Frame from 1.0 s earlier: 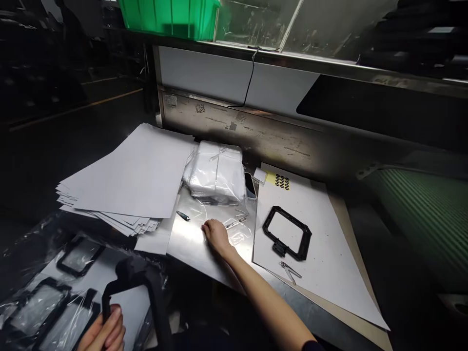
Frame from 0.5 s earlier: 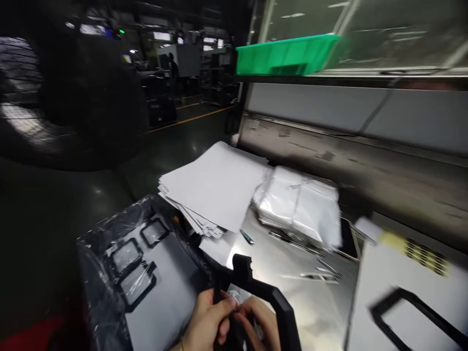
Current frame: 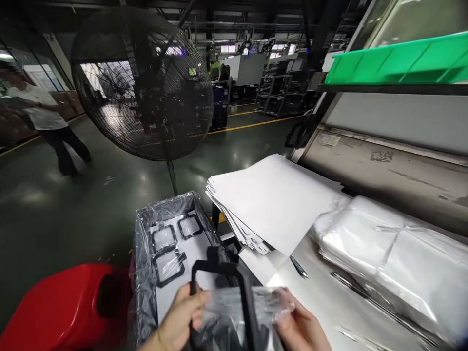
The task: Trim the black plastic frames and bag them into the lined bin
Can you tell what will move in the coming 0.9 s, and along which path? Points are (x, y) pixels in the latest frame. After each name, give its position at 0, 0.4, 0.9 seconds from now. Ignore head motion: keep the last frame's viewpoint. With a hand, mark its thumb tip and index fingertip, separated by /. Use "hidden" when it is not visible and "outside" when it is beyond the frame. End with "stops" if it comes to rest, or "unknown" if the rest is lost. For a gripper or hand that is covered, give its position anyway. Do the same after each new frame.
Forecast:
black plastic frame: (222, 302) outside (178, 349)
clear plastic bag: (241, 312) (223, 300) (213, 335)
left hand: (207, 290)/(205, 294) (190, 301)/(190, 271) (183, 317)/(185, 305)
right hand: (276, 284)/(277, 309) (243, 260)/(245, 271) outside

